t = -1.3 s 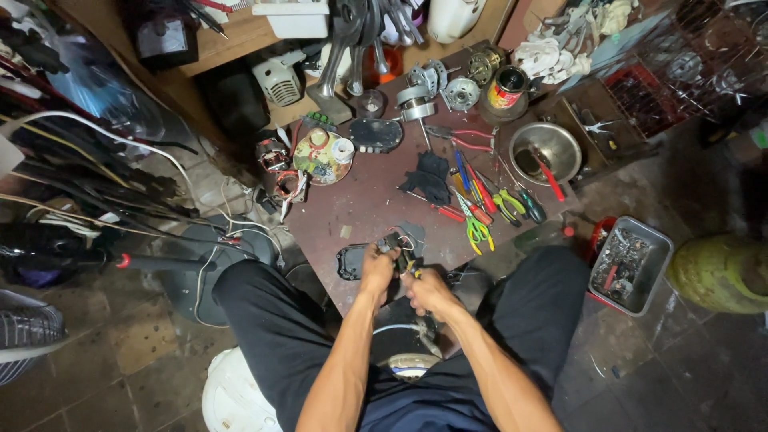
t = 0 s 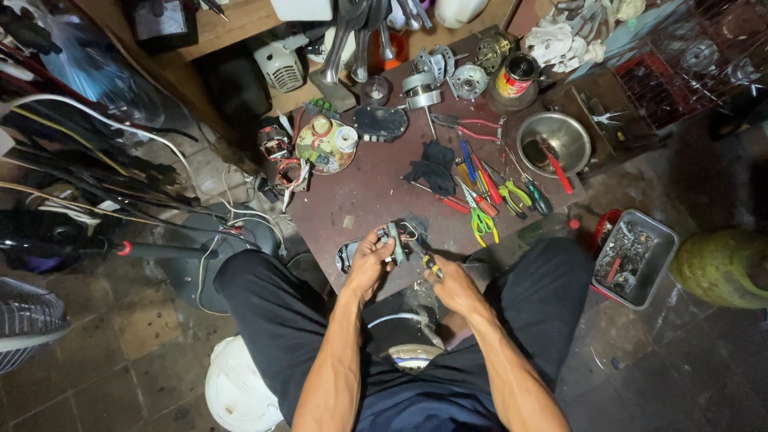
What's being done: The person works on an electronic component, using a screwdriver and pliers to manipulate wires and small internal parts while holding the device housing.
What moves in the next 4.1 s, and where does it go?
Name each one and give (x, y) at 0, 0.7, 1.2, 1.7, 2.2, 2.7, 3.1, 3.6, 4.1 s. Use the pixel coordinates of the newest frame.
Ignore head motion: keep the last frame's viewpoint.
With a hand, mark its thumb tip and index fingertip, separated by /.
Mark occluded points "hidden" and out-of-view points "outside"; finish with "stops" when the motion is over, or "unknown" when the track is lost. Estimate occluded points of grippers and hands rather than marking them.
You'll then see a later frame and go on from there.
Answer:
small gray push-button switch assembly: (394, 242) (392, 247) (392, 247) (390, 240) (384, 236) (385, 230) (382, 232) (385, 234) (391, 234)
yellow-and-black handled pliers: (428, 260) (427, 265) (422, 267) (415, 262) (416, 260) stops
right hand: (425, 277)/(424, 266) (427, 277)/(421, 255) (416, 279)/(415, 269) (410, 273)/(412, 279) (405, 260)/(406, 266) (414, 263)/(416, 248) (411, 267)/(413, 269) (409, 268)/(412, 275) (404, 261)/(406, 271)

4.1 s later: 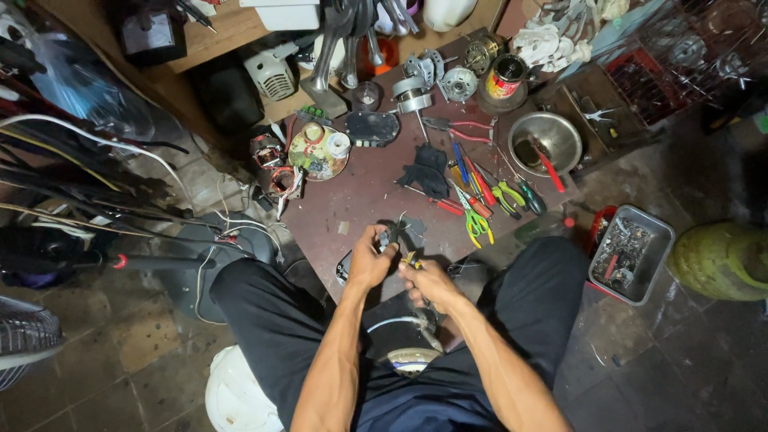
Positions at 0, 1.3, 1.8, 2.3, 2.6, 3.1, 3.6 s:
small gray push-button switch assembly: (386, 238) (343, 209) stops
yellow-and-black handled pliers: (412, 258) hidden (444, 222) stops
short white wire: (403, 220) (405, 218) (408, 263) (388, 275) (382, 276) (421, 281) (420, 281)
left hand: (396, 244)/(389, 231) (361, 233)/(356, 229) (407, 261)/(411, 266) (384, 273)/(389, 275) (375, 271)/(380, 270) (418, 282)/(421, 276) (414, 286)/(419, 288)
right hand: (400, 263)/(402, 274) (407, 214)/(414, 205) (412, 253)/(409, 255) (429, 239)/(431, 229) (428, 234)/(427, 229) (426, 282)/(424, 264) (429, 281)/(427, 276)

